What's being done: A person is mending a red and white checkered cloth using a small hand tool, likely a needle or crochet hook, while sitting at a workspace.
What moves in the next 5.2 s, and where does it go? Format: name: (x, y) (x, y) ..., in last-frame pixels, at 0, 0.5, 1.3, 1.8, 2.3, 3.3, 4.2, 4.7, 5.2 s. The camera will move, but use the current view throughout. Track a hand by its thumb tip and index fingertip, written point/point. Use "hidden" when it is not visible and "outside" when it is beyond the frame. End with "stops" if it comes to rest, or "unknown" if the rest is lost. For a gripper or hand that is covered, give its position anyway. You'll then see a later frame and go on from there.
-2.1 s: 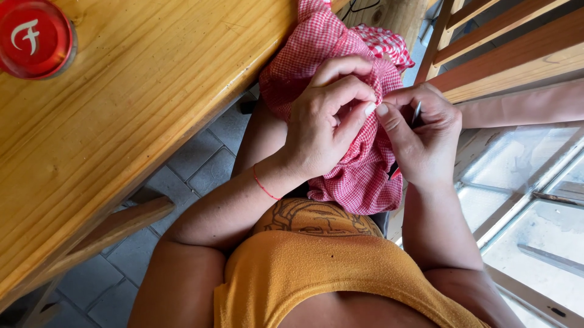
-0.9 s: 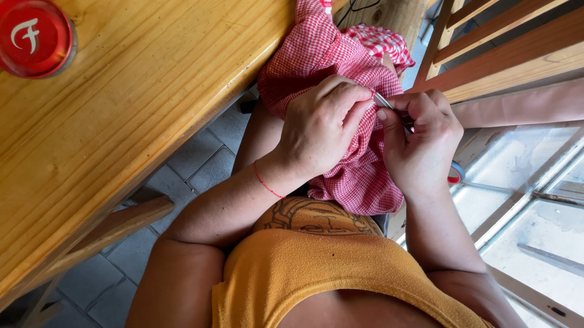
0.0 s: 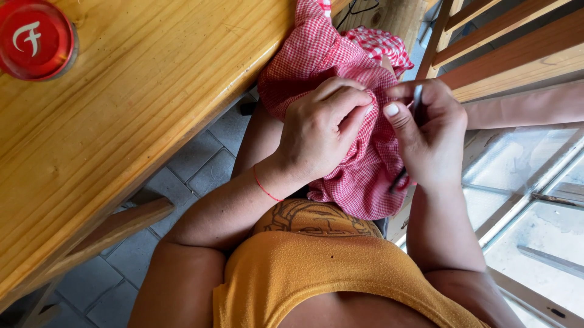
scissors with red and gray handles: (412, 131) (410, 132) (405, 147) (406, 142) (403, 140) (406, 132) (416, 138) (419, 141) (424, 143)
left hand: (370, 102)/(371, 104) (367, 104)/(368, 106) (335, 53)/(398, 34) (378, 116)/(367, 111) (367, 102)/(373, 100) (370, 100)/(373, 97) (375, 101)/(376, 100) (375, 102)/(375, 102) (369, 102)/(370, 106)
right hand: (387, 99)/(393, 97) (383, 99)/(390, 106) (379, 114)/(380, 114) (378, 108)/(382, 103) (377, 103)/(383, 105) (398, 94)/(392, 82) (377, 110)/(391, 110) (381, 107)/(389, 100) (381, 108)/(387, 95)

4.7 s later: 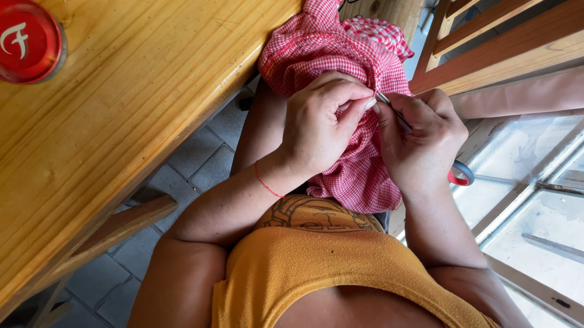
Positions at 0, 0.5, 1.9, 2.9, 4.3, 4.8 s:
right hand: (378, 100)/(387, 93) (379, 101)/(384, 88) (374, 95)/(384, 100) (372, 112)/(387, 110) (371, 109)/(395, 116) (374, 108)/(384, 99)

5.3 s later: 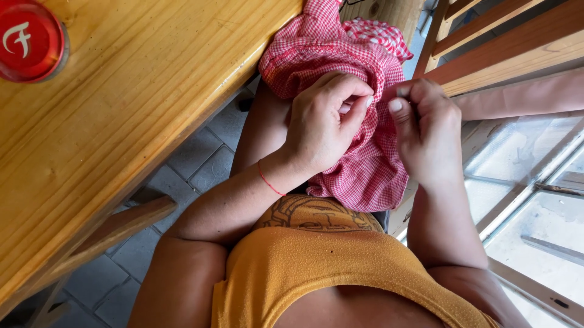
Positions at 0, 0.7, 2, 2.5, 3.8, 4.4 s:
left hand: (368, 96)/(370, 97) (372, 96)/(375, 94) (366, 85)/(369, 86) (366, 86)/(370, 84) (367, 89)/(372, 84) (368, 93)/(372, 94)
right hand: (396, 93)/(388, 96) (372, 98)/(381, 102) (386, 110)/(383, 87) (381, 102)/(389, 96) (379, 97)/(386, 101) (379, 88)/(384, 101)

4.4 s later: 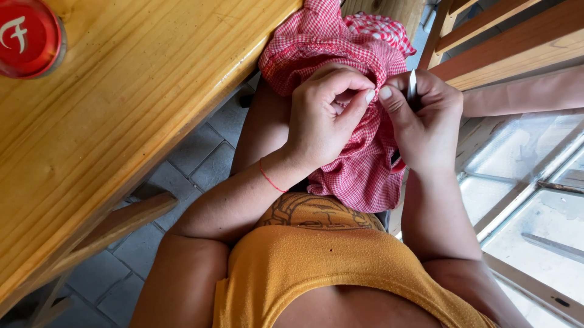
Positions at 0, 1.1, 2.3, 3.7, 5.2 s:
scissors with red and gray handles: (409, 115) (409, 115) (419, 127) (408, 118) (420, 127)
right hand: (381, 84)/(385, 97) (382, 86)/(388, 96) (383, 97)/(393, 99) (379, 90)/(385, 96) (398, 103)/(402, 70)

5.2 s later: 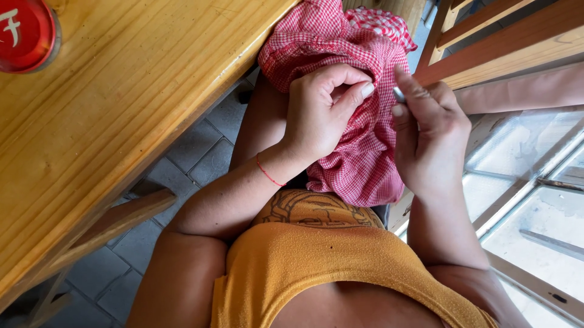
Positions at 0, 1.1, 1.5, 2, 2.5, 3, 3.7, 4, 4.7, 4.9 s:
scissors with red and gray handles: (420, 126) (412, 125) (415, 127) (412, 126) (411, 125) (414, 122) (409, 119) (413, 118) (409, 114) (411, 109)
left hand: (373, 85)/(372, 87) (371, 84)/(374, 87) (369, 86)/(375, 82) (368, 84)/(373, 82) (369, 86)/(374, 84) (367, 89)/(374, 86) (376, 88)/(368, 96) (371, 85)/(364, 97) (371, 87)/(373, 91) (373, 86)/(366, 98)
right hand: (398, 101)/(403, 68) (380, 99)/(393, 100) (382, 93)/(390, 98) (378, 99)/(395, 103) (377, 98)/(394, 103) (387, 90)/(393, 96) (375, 89)/(384, 96) (383, 86)/(390, 93) (377, 84)/(385, 92) (394, 86)/(417, 45)

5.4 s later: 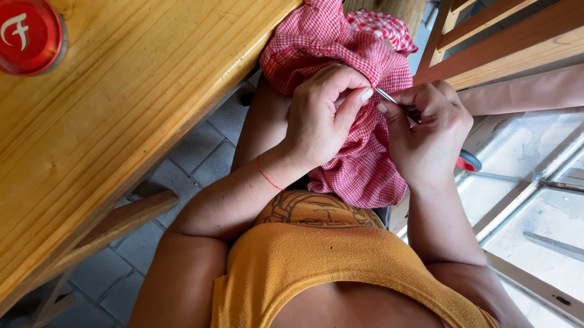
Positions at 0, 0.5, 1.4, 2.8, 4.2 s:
scissors with red and gray handles: (422, 123) (422, 123) (430, 126) (410, 119) (423, 121)
left hand: (368, 87)/(363, 96) (367, 88)/(363, 97) (362, 88)/(355, 98) (370, 96)/(373, 88) (362, 88)/(362, 95)
right hand: (382, 100)/(396, 100) (381, 100)/(395, 102) (382, 99)/(382, 86) (377, 85)/(386, 94) (379, 97)/(390, 96)

